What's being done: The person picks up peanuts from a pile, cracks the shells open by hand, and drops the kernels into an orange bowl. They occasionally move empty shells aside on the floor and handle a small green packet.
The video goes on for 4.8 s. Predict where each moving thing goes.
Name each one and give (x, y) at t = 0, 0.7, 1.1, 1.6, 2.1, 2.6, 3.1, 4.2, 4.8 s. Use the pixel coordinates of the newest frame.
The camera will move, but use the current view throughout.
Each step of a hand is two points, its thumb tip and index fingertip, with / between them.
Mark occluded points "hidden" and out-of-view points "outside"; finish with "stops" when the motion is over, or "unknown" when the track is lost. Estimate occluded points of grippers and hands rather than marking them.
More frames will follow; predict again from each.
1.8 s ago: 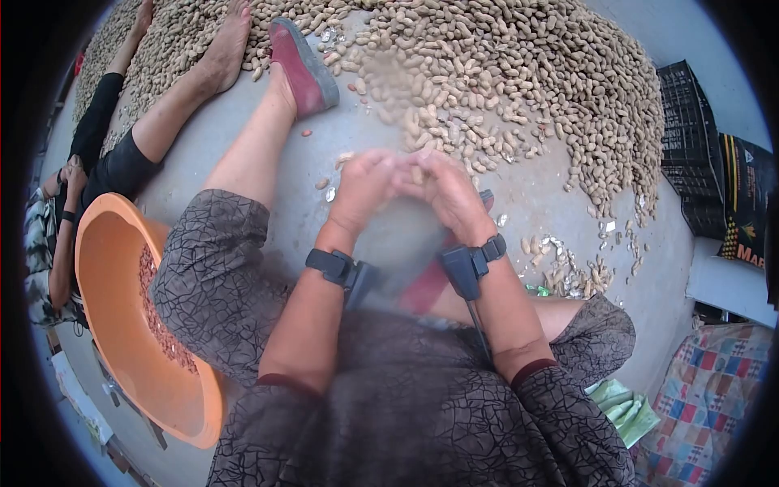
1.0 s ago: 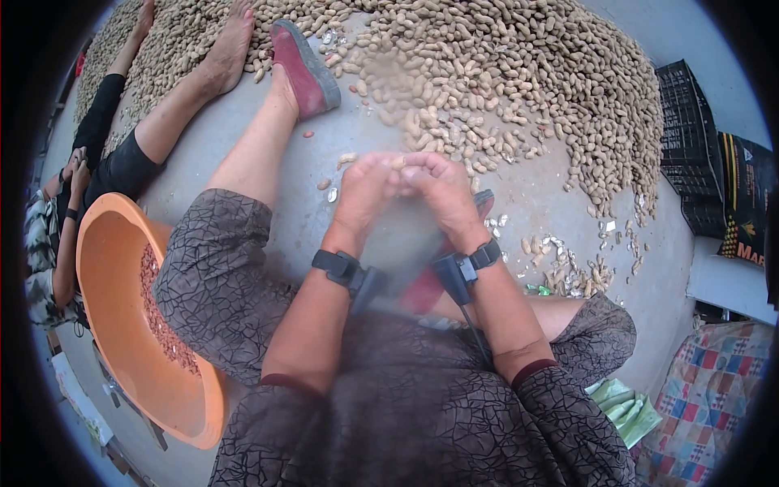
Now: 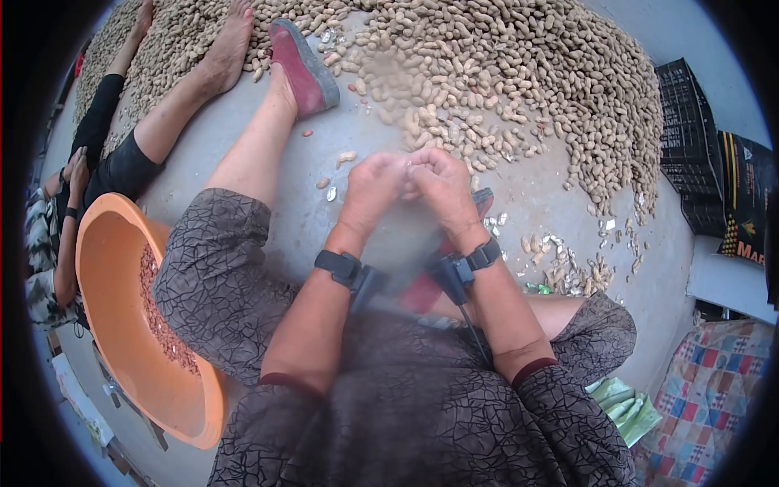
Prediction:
peanut in shell: (405, 166) (408, 176) (408, 180) (402, 183) hidden hidden hidden hidden hidden
left hand: (400, 159)/(405, 164) (399, 173)/(397, 186) (394, 163)/(402, 172) (389, 164)/(396, 170) (391, 173)/(400, 177) (391, 169)/(408, 176) (405, 165)/(414, 174) (390, 187)/(400, 187) (389, 185)/(396, 182)
right hand: (410, 169)/(408, 165) (412, 176)/(413, 186) (416, 171)/(411, 173) (404, 170)/(406, 178) (403, 175)/(403, 184) (394, 193)/(397, 190) (415, 172)/(413, 177) (393, 201)/(400, 197) (406, 185)/(413, 184)

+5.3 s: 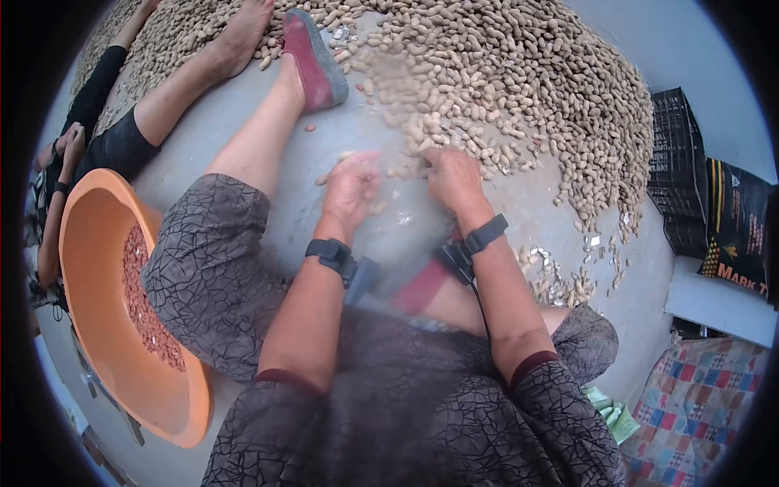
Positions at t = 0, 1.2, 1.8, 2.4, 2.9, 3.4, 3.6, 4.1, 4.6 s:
peanut in shell: (426, 163) (422, 167) hidden hidden (433, 166) (417, 160) (418, 160) (427, 166) (411, 186)
left hand: (371, 160)/(377, 154) (415, 169)/(422, 170) (426, 174)/(435, 163) (426, 185)/(443, 170) (426, 186)/(445, 169) (411, 163)/(422, 165) (411, 162)/(420, 152) (419, 168)/(428, 160) (397, 160)/(408, 159)
right hand: (432, 168)/(428, 162) (425, 163)/(418, 168) (420, 174)/(403, 171) (426, 167)/(414, 166) (424, 166)/(423, 174) (429, 161)/(413, 162) (429, 161)/(420, 164) (429, 164)/(421, 172) (421, 168)/(412, 175)

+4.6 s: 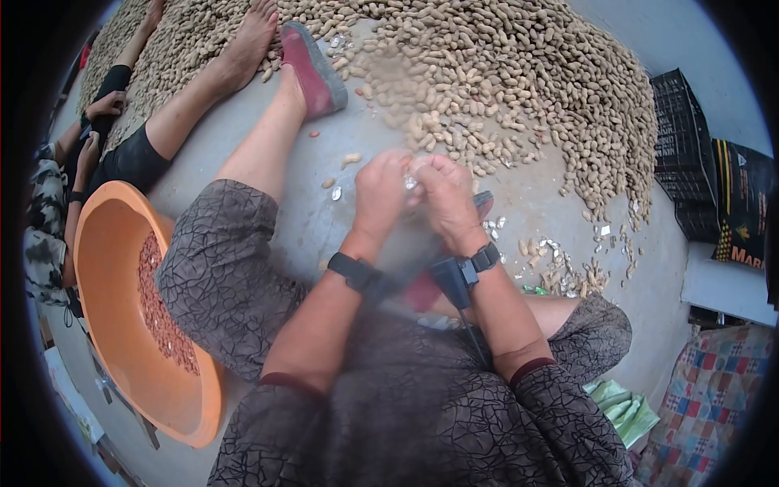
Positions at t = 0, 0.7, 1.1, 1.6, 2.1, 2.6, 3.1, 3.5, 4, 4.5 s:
peanut in shell: (410, 181) (422, 175) (429, 171) hidden hidden hidden hidden hidden hidden hidden
left hand: (395, 157)/(406, 156) (394, 159)/(411, 165) (398, 165)/(410, 166) (375, 157)/(384, 152) (382, 159)/(391, 158) (401, 166)/(413, 168) (405, 164)/(413, 162) (419, 167)/(432, 158) (426, 175)/(439, 164) (424, 182)/(440, 168)
right hand: (418, 163)/(410, 170) (407, 176)/(406, 163) (435, 159)/(434, 156) (430, 171)/(434, 163) (438, 173)/(433, 169) (424, 162)/(419, 163) (423, 164)/(416, 161) (419, 166)/(404, 164) (423, 168)/(408, 166) (424, 163)/(414, 163)

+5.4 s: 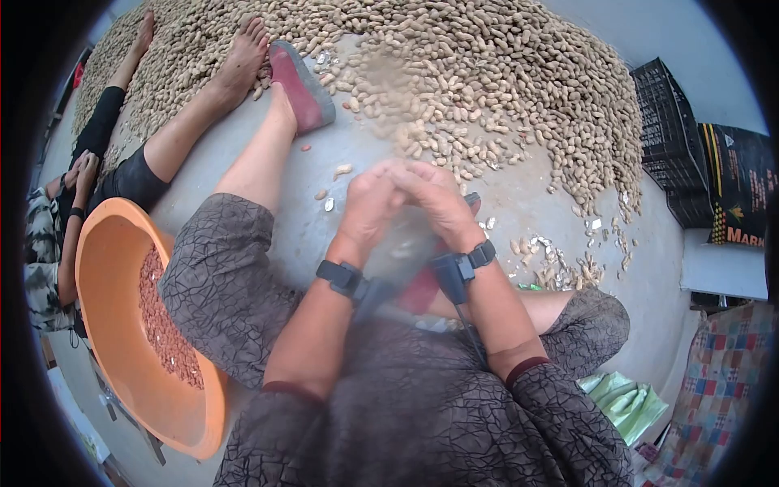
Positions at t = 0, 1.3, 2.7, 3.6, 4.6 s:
peanut in shell: hidden (413, 186) (389, 172) hidden hidden
left hand: (399, 171)/(409, 164) (403, 180)/(418, 176) (378, 176)/(392, 173) (387, 158)/(394, 163) (412, 176)/(421, 183)
right hand: (398, 170)/(394, 182) (413, 183)/(410, 194) (388, 173)/(388, 192) (396, 165)/(402, 166) (452, 177)/(452, 176)

